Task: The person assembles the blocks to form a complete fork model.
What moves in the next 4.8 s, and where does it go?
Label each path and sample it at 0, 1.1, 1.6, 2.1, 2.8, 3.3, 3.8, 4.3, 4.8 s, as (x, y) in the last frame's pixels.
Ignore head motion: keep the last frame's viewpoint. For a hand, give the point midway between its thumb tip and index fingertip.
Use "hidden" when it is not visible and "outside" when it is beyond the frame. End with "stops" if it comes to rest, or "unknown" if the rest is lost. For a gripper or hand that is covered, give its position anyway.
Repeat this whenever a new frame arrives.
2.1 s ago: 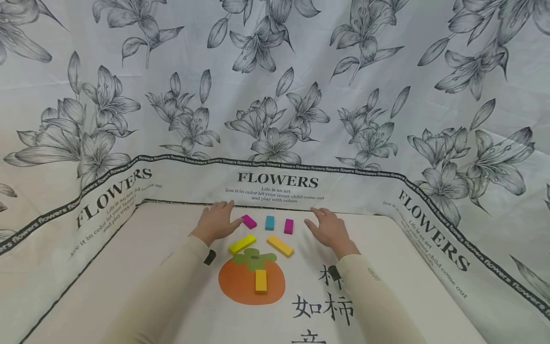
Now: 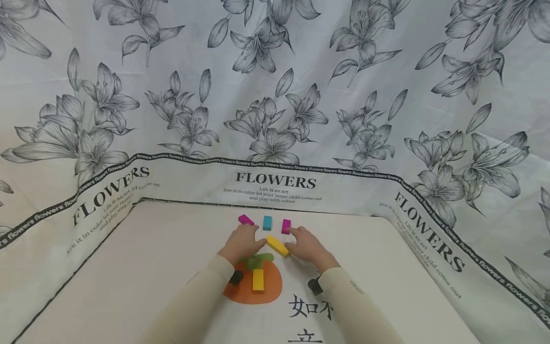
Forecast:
long golden yellow block: (278, 246) (278, 246) (278, 247) (279, 247) (278, 248) (275, 250) (272, 252) stops
left hand: (271, 235) (275, 236) (275, 237) (277, 237) (279, 238) (279, 239) (280, 241) stops
right hand: (295, 237) (296, 247) (296, 249) (296, 250) (292, 253) (287, 258) (282, 260) (279, 262) (279, 263)

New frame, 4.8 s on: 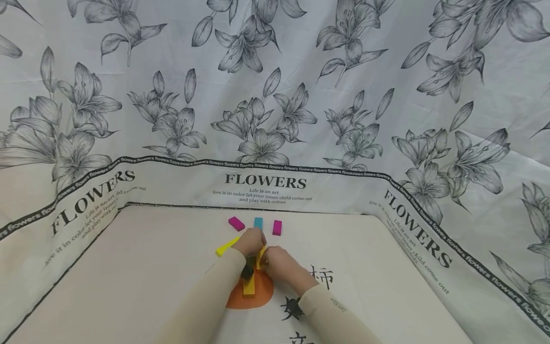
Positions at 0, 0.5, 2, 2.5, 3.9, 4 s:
long lemon yellow block: (227, 247) (227, 247) (232, 245) (232, 245) (236, 245) (238, 244)
left hand: (273, 245) (272, 246) (236, 246) (232, 251) (236, 248) (237, 248)

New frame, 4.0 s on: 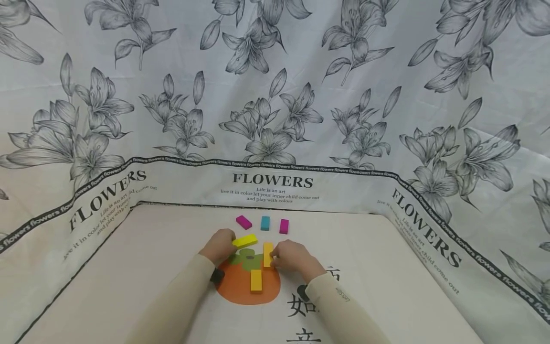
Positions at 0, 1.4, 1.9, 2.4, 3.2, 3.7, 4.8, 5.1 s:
long lemon yellow block: (245, 241) (261, 239) (263, 240) stops
left hand: (244, 246) (260, 240) (262, 239) stops

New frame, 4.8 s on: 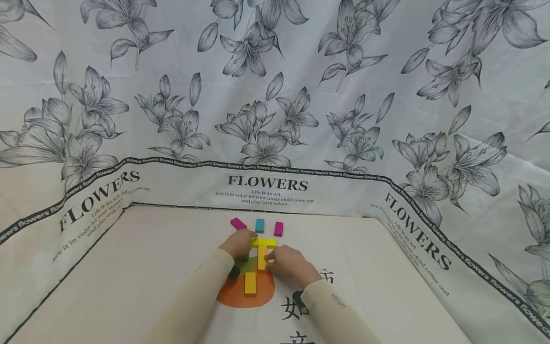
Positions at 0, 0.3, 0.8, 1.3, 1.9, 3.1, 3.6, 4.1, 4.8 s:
short golden yellow block: (250, 284) (250, 284) (250, 284) (250, 284) (250, 282) (251, 283) (254, 283) (260, 283) (263, 281)
left hand: (262, 241) (261, 241) (258, 247) (257, 261) (256, 279) (260, 283) (264, 284) (269, 283) (271, 289)

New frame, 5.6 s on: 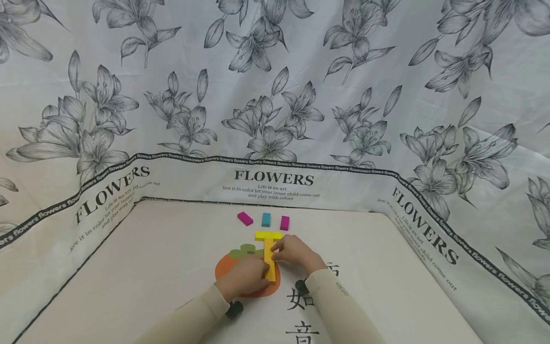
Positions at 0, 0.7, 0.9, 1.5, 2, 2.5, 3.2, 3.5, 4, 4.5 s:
left hand: (277, 280) (277, 281) (278, 279) (279, 271) (279, 274) (278, 271) (278, 268) (277, 272) (276, 273) (278, 268)
right hand: (279, 255) (280, 255) (279, 255) (279, 256) (279, 255) (279, 256) (279, 251) (278, 244) (285, 232) (291, 225)

